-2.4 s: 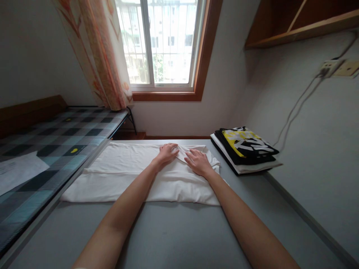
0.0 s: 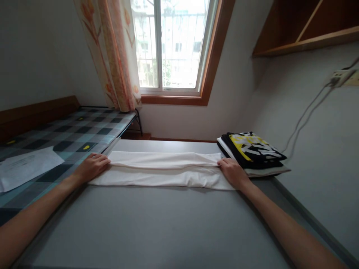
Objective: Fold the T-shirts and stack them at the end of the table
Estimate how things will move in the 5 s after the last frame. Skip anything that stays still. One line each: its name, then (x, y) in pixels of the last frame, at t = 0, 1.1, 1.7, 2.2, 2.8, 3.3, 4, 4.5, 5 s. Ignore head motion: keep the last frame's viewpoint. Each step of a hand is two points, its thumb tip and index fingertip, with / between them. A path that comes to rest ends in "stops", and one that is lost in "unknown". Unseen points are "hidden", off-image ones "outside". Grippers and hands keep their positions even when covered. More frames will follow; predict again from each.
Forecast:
left hand: (107, 164)/(109, 165) (151, 169)/(154, 165) (189, 166)/(190, 165) (179, 158)/(179, 155) (177, 163)/(177, 155) (146, 161)/(142, 154) (129, 158)/(123, 153) (116, 160)/(107, 160) unknown
right hand: (221, 165)/(218, 166) (205, 167)/(205, 166) (217, 165)/(215, 164) (211, 159)/(207, 159) (205, 155)/(205, 155) (205, 164)/(206, 157) (205, 165)/(205, 158) (210, 166)/(208, 160) (210, 166)/(209, 160)

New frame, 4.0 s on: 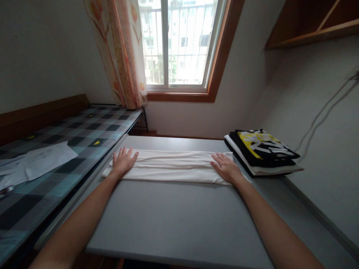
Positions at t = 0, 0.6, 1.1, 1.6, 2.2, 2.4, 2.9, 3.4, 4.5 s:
white T-shirt: (171, 166) (173, 166) (173, 165) (174, 166) (172, 164) (173, 164) (179, 165) (190, 165) (190, 164)
left hand: (137, 153)/(131, 149) (125, 155)/(117, 155) unknown

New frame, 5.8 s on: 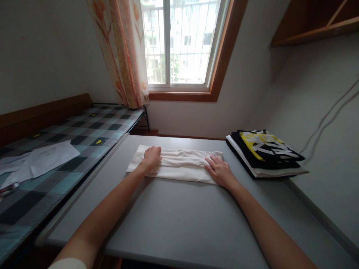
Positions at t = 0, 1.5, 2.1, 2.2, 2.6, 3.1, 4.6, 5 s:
left hand: (160, 156)/(159, 154) (177, 161)/(178, 154) (177, 162)/(178, 154) (177, 162)/(178, 154) (177, 162)/(178, 154) (176, 162)/(178, 154) (180, 164)/(182, 156) (189, 171)/(193, 164)
right hand: (206, 166)/(205, 159) (203, 166)/(202, 158) (220, 161)/(223, 158) (222, 161)/(227, 161) (217, 162)/(221, 161) (221, 159)/(226, 157) (215, 162)/(217, 160) (210, 153)/(211, 152)

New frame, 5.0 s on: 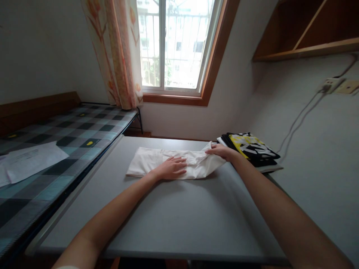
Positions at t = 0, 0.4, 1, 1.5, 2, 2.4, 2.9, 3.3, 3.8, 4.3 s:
white T-shirt: (177, 163) (163, 167) (165, 166) (163, 164) (163, 165) (163, 164) (180, 163) (188, 162) (174, 161) (172, 162)
left hand: (186, 170)/(189, 164) (169, 145)/(169, 147) (170, 162)/(173, 157) (164, 148)/(162, 145) (178, 163)/(179, 154) (178, 165)/(177, 155) (178, 164)/(180, 157) (175, 148)/(178, 151) (173, 153)/(170, 146) (168, 154)/(164, 147)
right hand: (204, 153)/(205, 152) (168, 154)/(169, 154) (175, 162)/(175, 153) (172, 166)/(171, 157) (188, 153)/(190, 154) (184, 159)/(187, 159) (195, 159)/(198, 153) (203, 148)/(204, 143) (179, 169)/(178, 157) (183, 173)/(175, 162)

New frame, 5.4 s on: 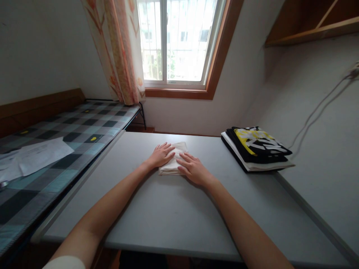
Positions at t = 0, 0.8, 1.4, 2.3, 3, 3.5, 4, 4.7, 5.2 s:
white T-shirt: (174, 159) (184, 165) (186, 165) (190, 159) (198, 162) (264, 113) (263, 122) (262, 136) (262, 136)
left hand: (174, 154)/(176, 148) (183, 158)/(186, 150) (184, 161)/(186, 151) (192, 174)/(190, 172) (179, 156)/(182, 158) (182, 160)/(181, 163) (183, 161)/(181, 164) (179, 161)/(177, 152) (179, 161)/(177, 152)
right hand: (179, 168)/(175, 161) (184, 156)/(184, 149) (190, 156)/(192, 150) (198, 151)/(198, 152) (209, 155)/(204, 145) (276, 125)/(292, 114) unknown

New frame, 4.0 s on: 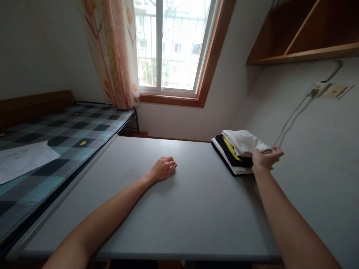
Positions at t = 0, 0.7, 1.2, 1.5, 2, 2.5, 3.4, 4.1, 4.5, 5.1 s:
white T-shirt: (246, 130) (246, 143) (246, 143) (246, 143) (246, 143) (246, 143) (246, 143) (246, 143) (247, 140) (179, 160)
left hand: (176, 165)/(175, 168) (172, 165)/(171, 156) stops

